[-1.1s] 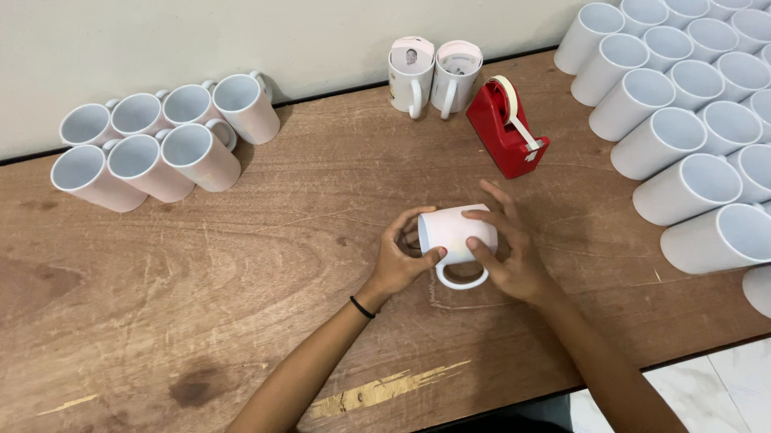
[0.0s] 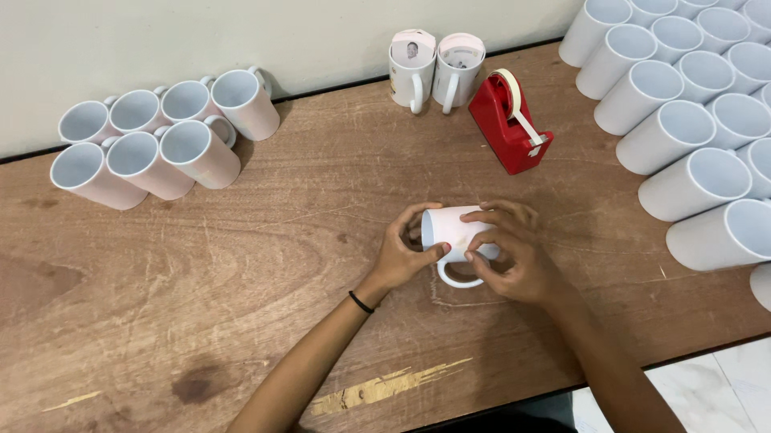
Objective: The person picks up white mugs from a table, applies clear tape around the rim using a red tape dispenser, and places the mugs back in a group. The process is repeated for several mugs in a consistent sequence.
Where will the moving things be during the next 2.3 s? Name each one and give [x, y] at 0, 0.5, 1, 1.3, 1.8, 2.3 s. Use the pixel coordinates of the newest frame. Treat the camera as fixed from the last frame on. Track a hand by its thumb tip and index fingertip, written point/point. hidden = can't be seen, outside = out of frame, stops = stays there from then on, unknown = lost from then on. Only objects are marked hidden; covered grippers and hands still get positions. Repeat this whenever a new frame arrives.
left hand: [451, 246]/[441, 202] [452, 255]/[444, 207] [460, 264]/[444, 207] stops

